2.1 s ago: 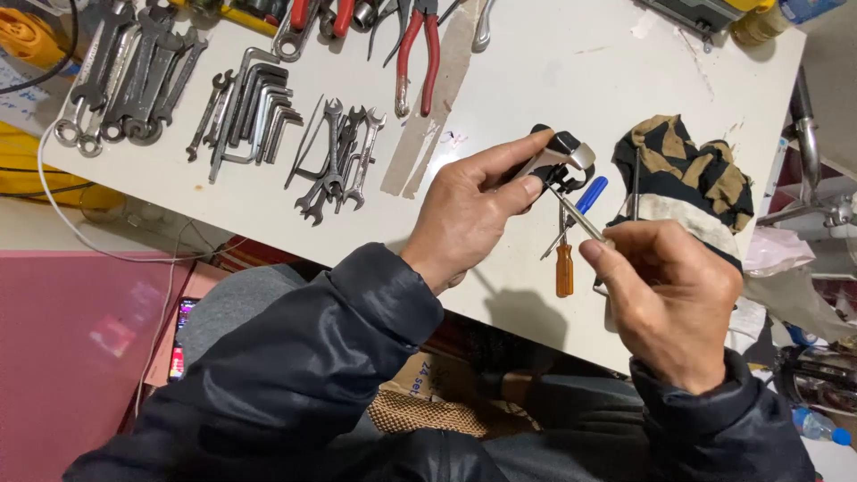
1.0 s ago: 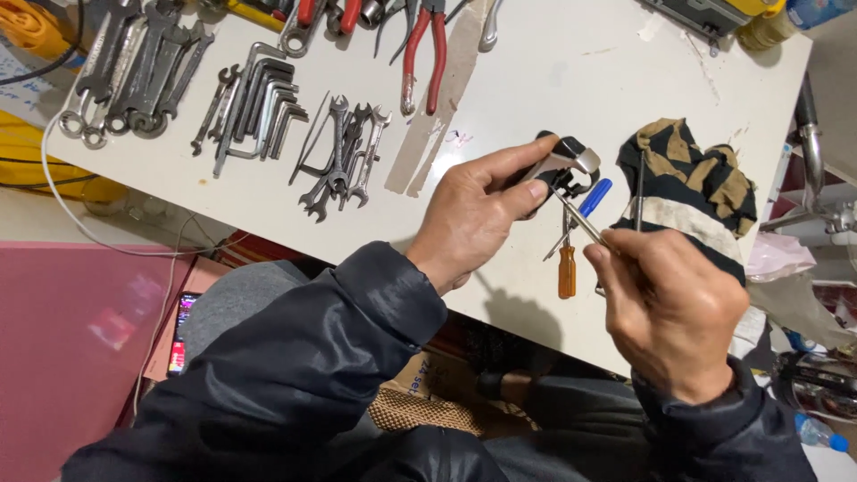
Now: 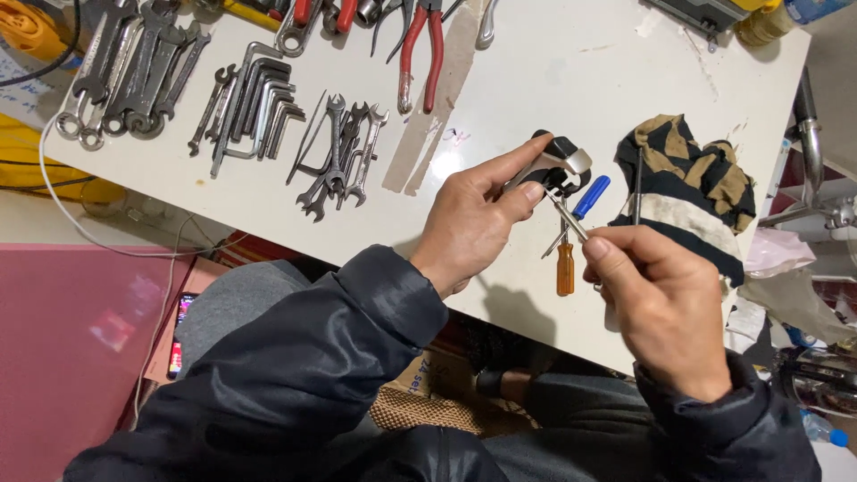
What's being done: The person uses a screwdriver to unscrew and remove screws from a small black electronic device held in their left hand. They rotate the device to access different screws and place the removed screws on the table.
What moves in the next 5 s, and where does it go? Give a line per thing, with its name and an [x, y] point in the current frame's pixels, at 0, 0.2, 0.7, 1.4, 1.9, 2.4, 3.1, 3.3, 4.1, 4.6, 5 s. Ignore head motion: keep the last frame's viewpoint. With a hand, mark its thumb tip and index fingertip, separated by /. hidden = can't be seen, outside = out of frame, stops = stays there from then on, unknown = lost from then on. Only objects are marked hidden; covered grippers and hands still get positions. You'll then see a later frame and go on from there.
small black and silver device with ring clamp: [554, 163] [557, 165] [558, 163] [558, 166] [558, 169] [555, 171] [484, 102] [492, 101] [522, 118] [512, 121] [482, 98]
screwdriver with clear yellowish handle: [587, 238] [593, 242] [591, 245] [595, 245] [591, 244] [589, 245] [547, 174] [532, 163] hidden hidden [530, 156]
left hand: [538, 189]/[548, 136] [537, 189]/[550, 135] [540, 188]/[552, 132] [540, 193]/[551, 138] [538, 198]/[551, 142] [538, 198]/[553, 143] [471, 102]/[486, 101] [479, 104]/[497, 112] [510, 123]/[507, 113] [509, 141]/[492, 103] [487, 114]/[463, 84]
right hand: [593, 244]/[581, 244] [583, 251]/[599, 247] [578, 247]/[594, 247] [587, 244]/[597, 243] [583, 248]/[596, 255] [597, 242]/[590, 256] [526, 176]/[531, 177] [507, 170]/[511, 169] [505, 164]/[512, 165] [516, 159]/[509, 155] [517, 173]/[516, 167]

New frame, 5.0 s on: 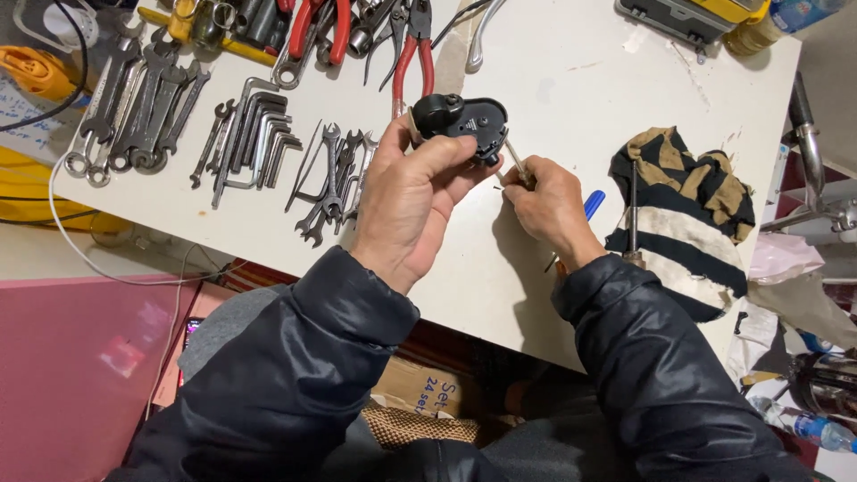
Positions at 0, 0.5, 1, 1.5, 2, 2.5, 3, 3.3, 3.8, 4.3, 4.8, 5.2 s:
small black and silver device with ring clamp: [466, 126] [483, 133] [488, 138] [486, 133] [490, 142] [484, 136] [494, 148] [495, 151] [494, 153] [493, 160] [497, 169] [502, 180]
screwdriver with clear yellowish handle: [524, 173] [507, 180] [520, 175] [534, 172] [552, 155] [577, 131] [587, 140] [589, 138] [582, 146] [565, 164] [572, 169] [574, 175]
tiny dark screw: [498, 187] [498, 187] [498, 187] [498, 187] [516, 164] [536, 140] [530, 152] hidden hidden hidden hidden hidden
left hand: [470, 142]/[447, 113] [468, 119]/[454, 120] [457, 113]/[458, 129] [456, 114]/[453, 127] [465, 115]/[462, 134] [462, 118]/[459, 109] [485, 137]/[472, 117] [486, 141]/[473, 123] [489, 144]/[472, 125] [498, 157]/[477, 132] [502, 150]/[481, 145] [511, 162]/[504, 147]
right hand: [511, 190]/[510, 184] [501, 188]/[506, 187] [512, 185]/[515, 180] [513, 181]/[516, 175] [501, 177]/[510, 183] [547, 131]/[539, 144] [541, 148]/[539, 150] [541, 143]/[541, 143] [544, 143]/[543, 150] [534, 153]/[540, 164] [541, 154]/[544, 167] [545, 152]/[549, 170]

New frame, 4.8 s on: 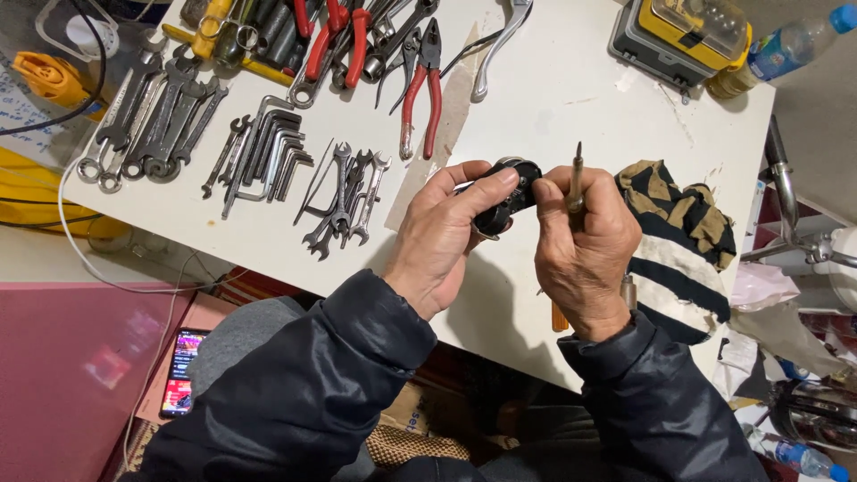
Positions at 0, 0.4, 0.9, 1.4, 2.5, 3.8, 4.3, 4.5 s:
small black and silver device with ring clamp: [506, 191] [510, 202] [519, 211] [498, 192] [494, 184] stops
screwdriver with clear yellowish handle: [576, 194] [578, 200] [585, 205] [589, 225] [586, 248] [582, 250] stops
left hand: [513, 174]/[490, 168] [521, 186]/[511, 171] [539, 212]/[527, 183] [510, 190]/[499, 158] [522, 194]/[506, 156] [518, 196]/[501, 155] stops
right hand: [547, 180]/[550, 191] [550, 178]/[554, 194] [562, 193]/[561, 191] [591, 235]/[583, 218] [574, 252]/[580, 232] stops

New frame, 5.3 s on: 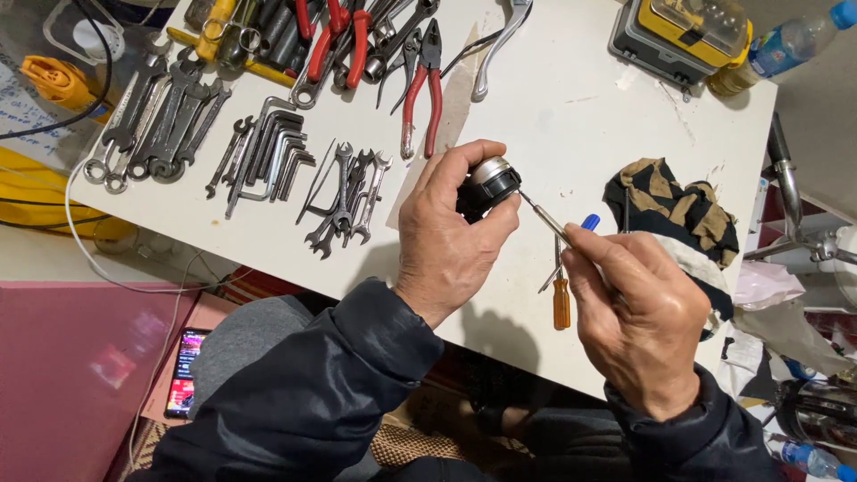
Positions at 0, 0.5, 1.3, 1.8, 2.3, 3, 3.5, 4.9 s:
screwdriver with clear yellowish handle: [568, 240] [562, 239] [583, 245] [570, 251] [565, 252] [576, 258] [564, 253] [571, 249]
right hand: [570, 250]/[570, 228] [565, 251]/[564, 236] [579, 248]/[586, 245] [573, 253]/[571, 255] [568, 258]/[570, 261] [567, 259]/[588, 262] [574, 257]/[575, 264] [570, 247]/[574, 246]

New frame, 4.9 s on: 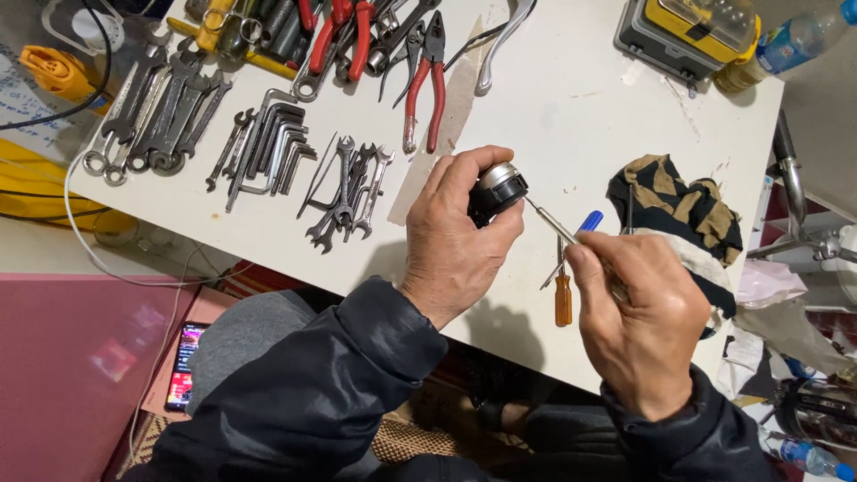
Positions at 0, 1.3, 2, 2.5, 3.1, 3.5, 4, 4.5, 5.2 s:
screwdriver with clear yellowish handle: [576, 245] [568, 251] [572, 264] [568, 259] [567, 257] [566, 267] stops
left hand: [513, 203]/[506, 157] [513, 205]/[505, 160] [516, 203]/[509, 157] [517, 209]/[513, 162] [518, 209]/[513, 160] [515, 214]/[516, 169] [516, 215]/[517, 170] [520, 212]/[517, 165] [512, 217]/[516, 173]
right hand: [574, 243]/[579, 242] [573, 256]/[577, 253] [543, 271]/[570, 258] [557, 263]/[573, 263] [564, 260]/[570, 260] [551, 276]/[565, 264] [563, 267]/[567, 265] [554, 272]/[562, 264] [554, 267]/[563, 250]

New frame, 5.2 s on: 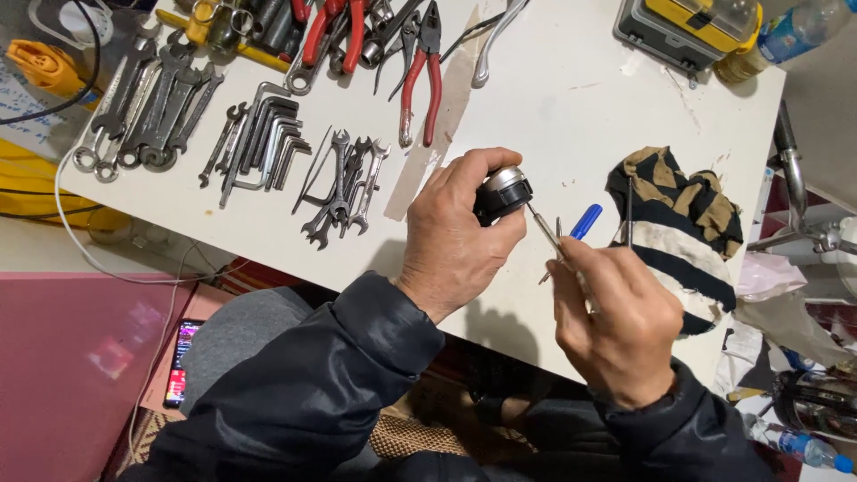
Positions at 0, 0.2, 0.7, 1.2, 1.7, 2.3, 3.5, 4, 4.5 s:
right hand: [554, 260]/[563, 243] [556, 266]/[560, 249] [567, 264]/[568, 257] [568, 266]/[561, 275] [554, 269]/[559, 260] [554, 271]/[561, 256] [560, 276]/[561, 260] [562, 266]/[567, 263] [561, 271]/[569, 265]

